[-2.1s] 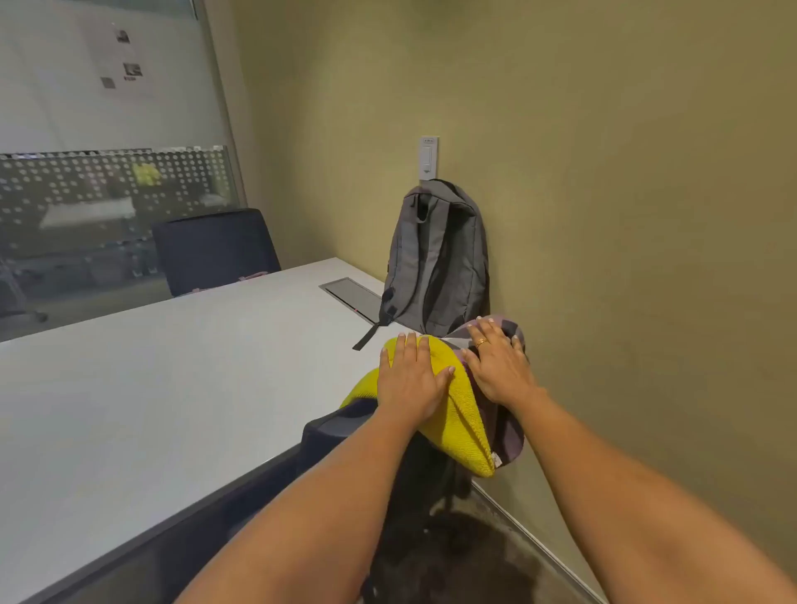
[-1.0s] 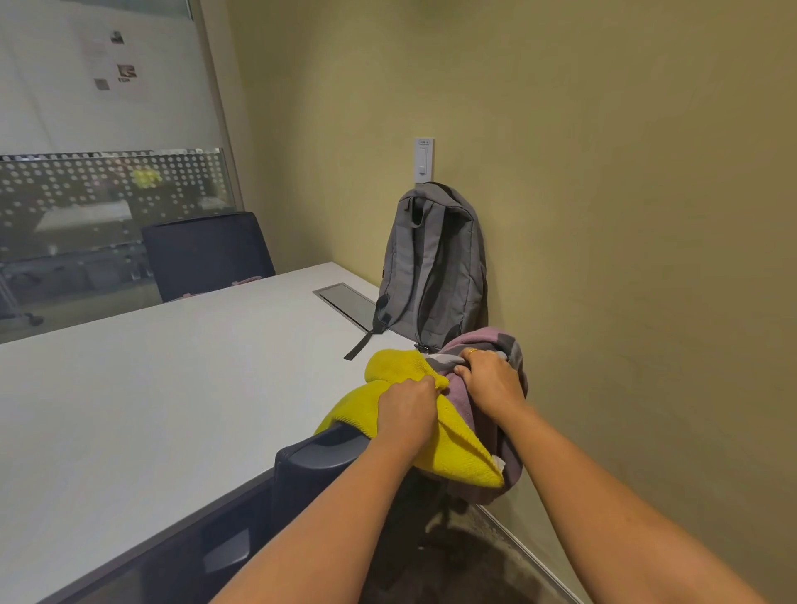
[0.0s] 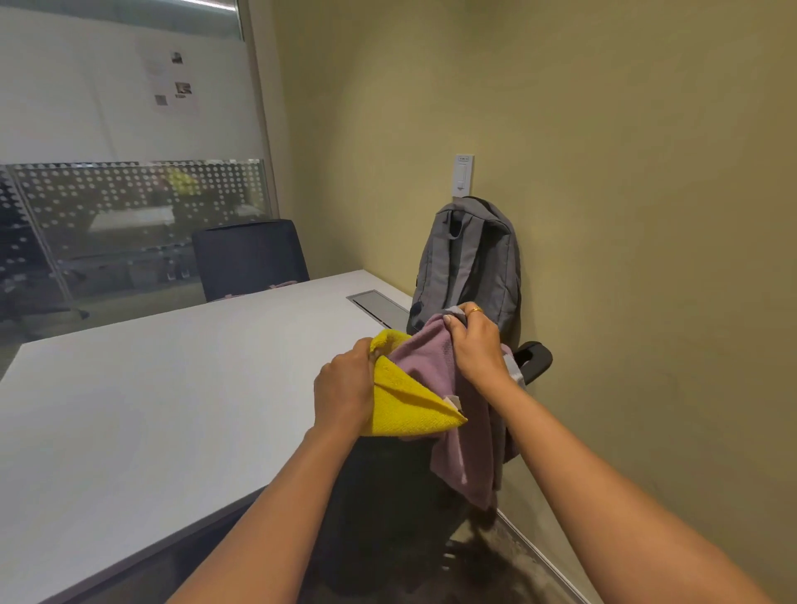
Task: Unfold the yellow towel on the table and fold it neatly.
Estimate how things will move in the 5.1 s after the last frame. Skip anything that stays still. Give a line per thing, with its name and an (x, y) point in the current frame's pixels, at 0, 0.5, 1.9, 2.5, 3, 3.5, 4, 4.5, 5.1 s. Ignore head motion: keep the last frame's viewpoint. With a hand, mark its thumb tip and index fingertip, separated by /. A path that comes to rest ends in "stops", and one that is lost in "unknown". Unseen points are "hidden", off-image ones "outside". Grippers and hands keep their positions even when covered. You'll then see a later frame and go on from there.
yellow towel: (396, 396) (240, 387) (15, 269) (57, 398) (74, 413) (86, 404) (99, 403) (130, 391) (119, 383)
purple sweater with grey stripes: (467, 392) (333, 386) (84, 260) (125, 369) (151, 365) (193, 348) (257, 337) stops
left hand: (379, 343)/(373, 328) (205, 313)/(199, 305) outside (45, 379)/(45, 376) (99, 416)/(78, 394) (115, 402)/(101, 399) (125, 407)/(109, 392) (150, 393)/(143, 385) (116, 412)/(117, 402)
right hand: (449, 312)/(451, 316) (289, 260)/(294, 258) (72, 178)/(83, 183) (140, 346)/(153, 337) (128, 409)/(125, 386) (178, 375)/(181, 360) (242, 356)/(248, 344) (192, 365)/(202, 361) (128, 415)/(137, 401)

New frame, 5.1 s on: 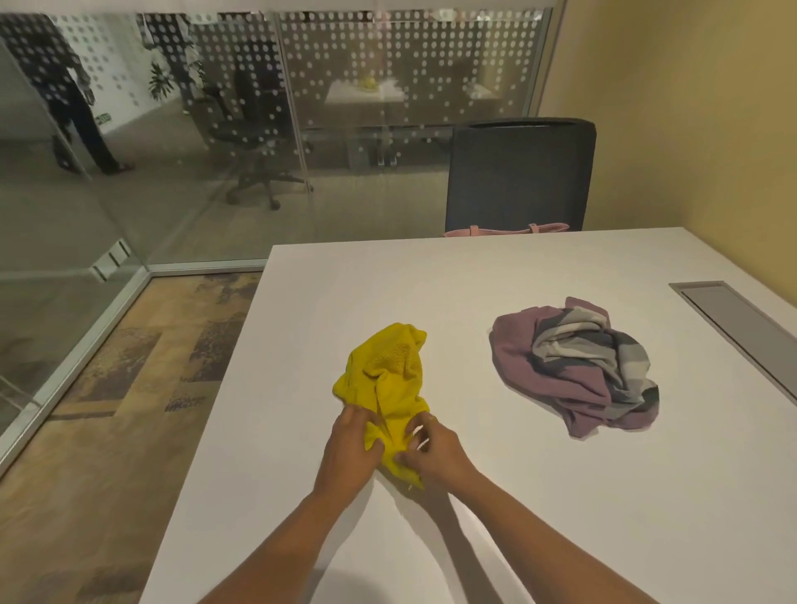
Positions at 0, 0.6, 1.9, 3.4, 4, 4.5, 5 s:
yellow towel: (386, 392) (380, 390) (349, 372) (366, 227) (369, 392) (384, 436) (382, 411)
left hand: (380, 439)/(382, 424) (377, 410)/(364, 401) (213, 289)/(218, 295) (205, 164)/(207, 155) (252, 450)/(264, 456) (259, 507)/(241, 528) (245, 413)/(247, 428)
right hand: (395, 455)/(407, 434) (373, 400)/(358, 385) (420, 335)/(429, 331) (500, 188)/(505, 180) (495, 453)/(487, 453) (529, 521)/(516, 498) (503, 405)/(500, 379)

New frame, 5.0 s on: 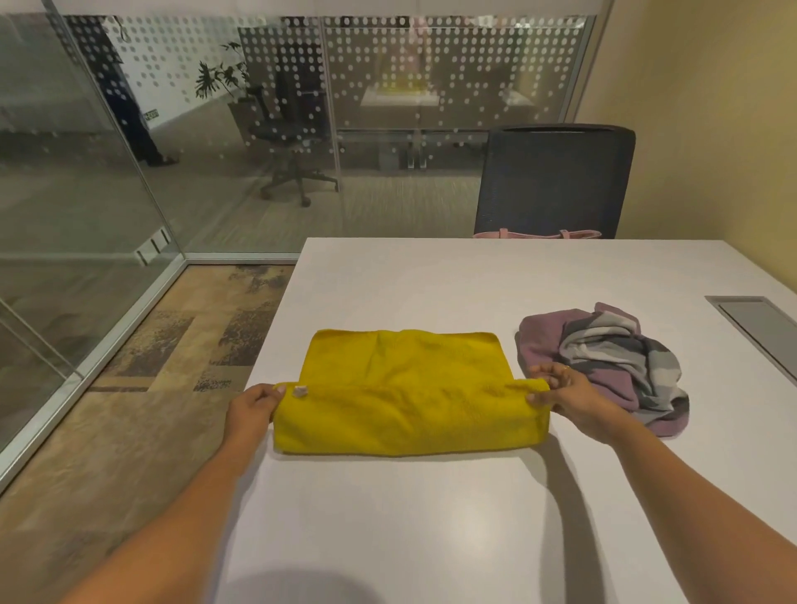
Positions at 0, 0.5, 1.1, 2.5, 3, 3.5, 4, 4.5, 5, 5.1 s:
yellow towel: (408, 396) (405, 381) (404, 390) (418, 308) (407, 314) (403, 394) (401, 414) (406, 420) stops
left hand: (281, 388)/(283, 401) (300, 323)/(301, 326) (317, 322)/(316, 321) (290, 281)/(287, 270) (276, 276)/(278, 268) (288, 428)/(285, 413) (285, 439)/(283, 428) (380, 409)/(377, 403) (385, 414)/(378, 404) (378, 401)/(380, 398)
right hand: (527, 400)/(525, 375) (503, 328)/(506, 315) (494, 337)/(495, 327) (537, 266)/(534, 269) (529, 271)/(524, 273) (528, 427)/(523, 417) (521, 431)/(521, 431) (406, 397)/(405, 392) (396, 383)/(405, 368) (400, 381)/(402, 381)

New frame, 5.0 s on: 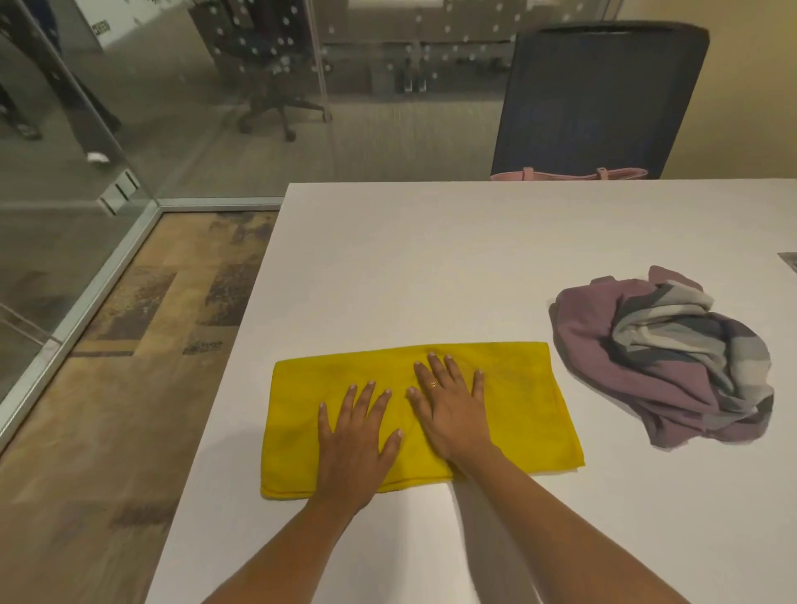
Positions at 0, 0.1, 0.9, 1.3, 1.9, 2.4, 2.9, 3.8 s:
yellow towel: (415, 417) (415, 417) (415, 417) (415, 417) (415, 417) (441, 426) (423, 442) (378, 431)
left hand: (395, 421)/(384, 402) (384, 406)/(387, 397) (342, 392)/(311, 358) (342, 399)/(313, 375) (346, 452)/(318, 428) (377, 479)/(340, 433) (395, 437)/(394, 441) (312, 437)/(302, 405)
right hand: (408, 385)/(416, 357) (412, 380)/(413, 372) (458, 376)/(478, 342) (480, 385)/(494, 357) (556, 425)/(585, 414) (589, 428)/(602, 428) (500, 412)/(510, 397) (391, 479)/(386, 469)

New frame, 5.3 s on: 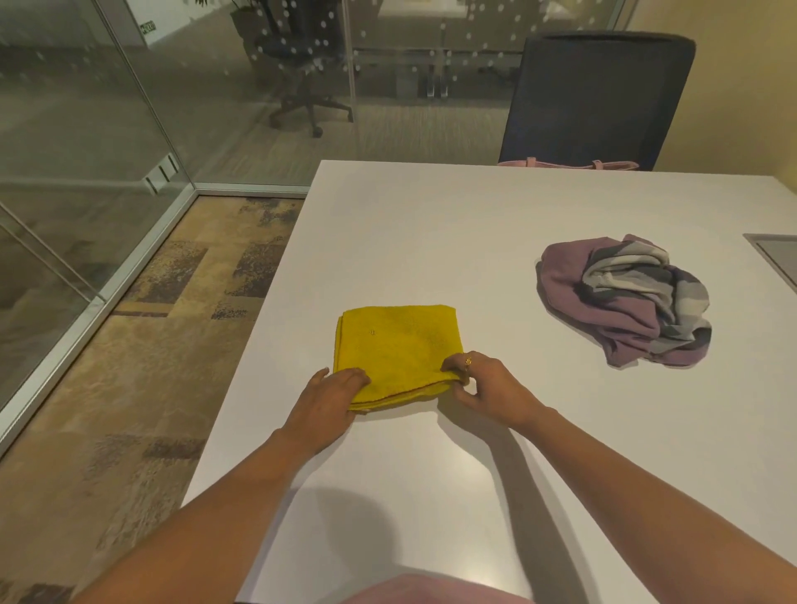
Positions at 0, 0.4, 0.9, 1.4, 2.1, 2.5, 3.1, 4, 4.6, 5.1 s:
yellow towel: (398, 355) (398, 353) (399, 385) (405, 385) (398, 390) (398, 390) (399, 390) (329, 359) (271, 356) (268, 360)
left hand: (352, 407)/(367, 381) (354, 376)/(356, 372) (340, 360)/(344, 370) (374, 366)/(374, 356) (392, 386)/(383, 391) (388, 392)/(369, 379) (396, 409)/(387, 390) (354, 370)/(339, 338) (297, 359)/(276, 330) (374, 363)/(357, 334)
right hand: (452, 383)/(441, 367) (464, 374)/(456, 364) (452, 354)/(454, 365) (459, 358)/(465, 359) (395, 396)/(390, 379) (403, 397)/(407, 371) (418, 402)/(405, 365) (427, 381)/(433, 354) (429, 388)/(431, 370) (429, 384)/(431, 368)

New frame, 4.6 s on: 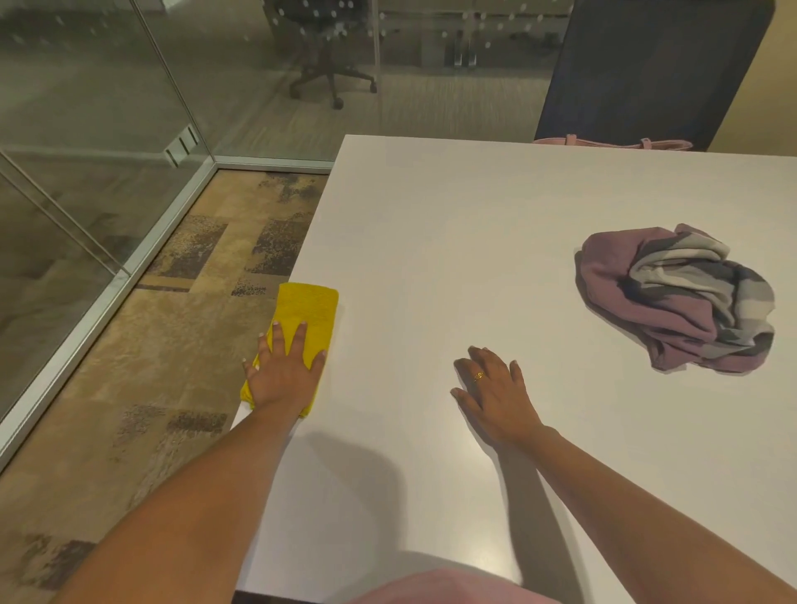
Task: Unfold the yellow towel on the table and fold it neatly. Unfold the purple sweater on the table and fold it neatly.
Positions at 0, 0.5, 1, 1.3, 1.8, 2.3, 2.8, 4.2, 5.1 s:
purple sweater with grey stripes: (676, 296) (676, 296) (676, 296) (676, 290) (663, 298) (585, 320) (577, 324) (540, 350) (534, 344)
left hand: (321, 349)/(300, 318) (403, 359)/(383, 325) (447, 360)/(428, 330) (447, 368)/(426, 328) (443, 360)/(427, 328) (450, 337)/(436, 328) (474, 364)/(462, 339) (441, 340)/(411, 325) (483, 334)/(476, 295)
right hand: (458, 387)/(459, 365) (459, 383)/(460, 363) (604, 339)/(614, 329) (615, 342)/(636, 316) (596, 344)/(590, 338) (464, 399)/(462, 403) (545, 356)/(552, 341) (562, 378)/(605, 350) (573, 361)/(607, 335)

